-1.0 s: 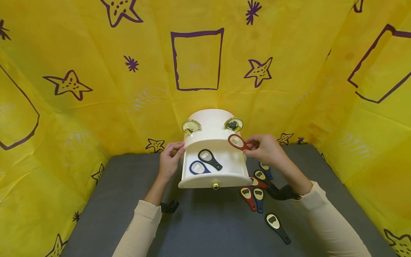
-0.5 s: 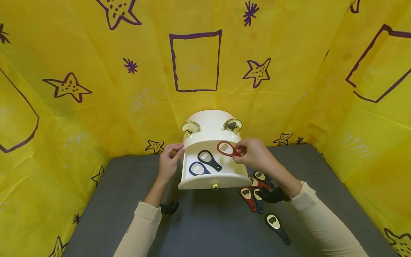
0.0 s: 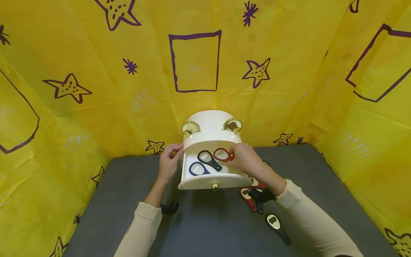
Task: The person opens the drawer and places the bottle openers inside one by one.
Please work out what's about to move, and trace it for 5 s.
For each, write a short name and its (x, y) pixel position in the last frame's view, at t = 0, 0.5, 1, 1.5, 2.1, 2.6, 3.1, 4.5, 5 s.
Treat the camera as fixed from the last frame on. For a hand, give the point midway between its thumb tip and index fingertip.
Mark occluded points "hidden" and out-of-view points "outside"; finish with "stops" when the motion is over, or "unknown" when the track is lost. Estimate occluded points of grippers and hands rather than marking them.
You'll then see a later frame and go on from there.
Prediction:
white arched drawer with gold knob: (215, 171) (215, 171) (215, 171) (215, 171) (215, 171) (215, 171) (215, 171) (213, 153) (213, 150)
right hand: (227, 162) (227, 159) (230, 157) (231, 156) (238, 161) (235, 180) (216, 197) (210, 163) (210, 158)

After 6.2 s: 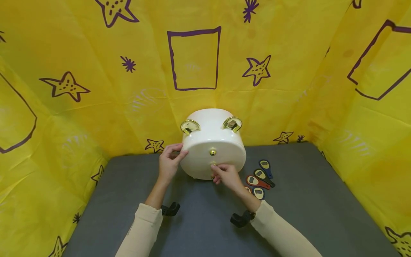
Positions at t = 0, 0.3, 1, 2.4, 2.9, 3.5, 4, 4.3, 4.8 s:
white rectangular drawer with gold knob: (211, 166) (211, 166) (213, 166) (214, 181) stops
right hand: (208, 170) (208, 170) (209, 175) (212, 206) (212, 207) (212, 207) (223, 211) (246, 193) (263, 162)

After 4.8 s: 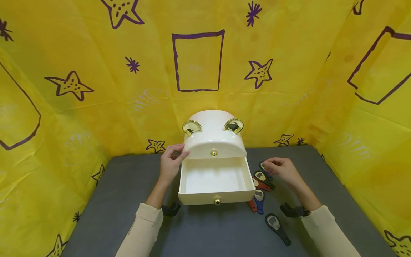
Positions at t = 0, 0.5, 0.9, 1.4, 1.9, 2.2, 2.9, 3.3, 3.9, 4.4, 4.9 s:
blue bottle opener: (265, 169) (267, 170) (267, 169) (266, 169) (267, 169) (265, 169) (270, 146) (265, 135) (225, 144) (203, 162) (199, 174)
right hand: (263, 164) (268, 171) (269, 175) (269, 174) (268, 176) (267, 176) (271, 150) (265, 141) (228, 152) (205, 169) (201, 181)

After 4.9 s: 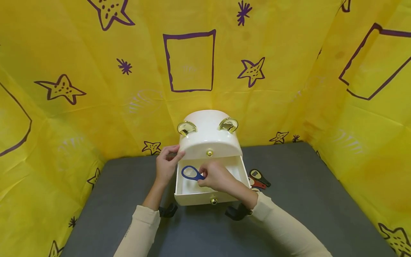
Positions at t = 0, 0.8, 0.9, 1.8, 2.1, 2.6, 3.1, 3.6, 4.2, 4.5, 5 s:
black bottle opener: (259, 177) (259, 177) (259, 177) (259, 177) (259, 177) (259, 177) (258, 177) (258, 176) (259, 177) (260, 174) (262, 161)
right hand: (197, 182) (190, 186) (189, 180) (240, 155) (248, 159) (255, 170) (260, 178) (261, 182) (262, 182) (262, 179) (265, 165)

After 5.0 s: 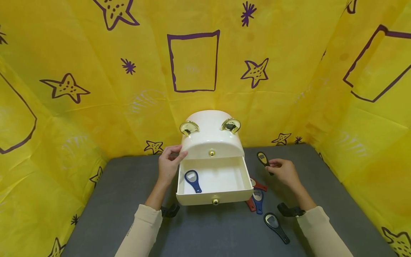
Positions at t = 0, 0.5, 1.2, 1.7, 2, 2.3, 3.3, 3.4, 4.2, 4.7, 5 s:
black bottle opener: (265, 162) (264, 153) (260, 147) (251, 147) (241, 148) (226, 156) (210, 179) (210, 180) stops
right hand: (267, 167) (266, 158) (263, 152) (253, 153) (244, 155) (229, 162) (217, 185) (217, 184) (209, 175) (238, 160) (250, 165)

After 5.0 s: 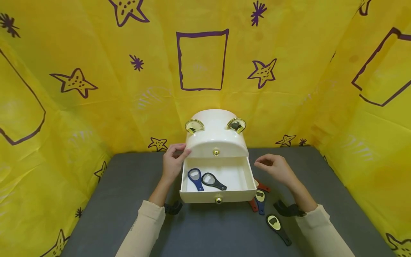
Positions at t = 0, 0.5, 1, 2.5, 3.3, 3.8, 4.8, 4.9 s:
red bottle opener: (261, 186) (261, 186) (260, 185) (261, 183) (263, 182) (265, 172) (264, 153) (263, 152)
right hand: (254, 165) (259, 179) (264, 187) (264, 189) (266, 189) (268, 179) (268, 161) (266, 160)

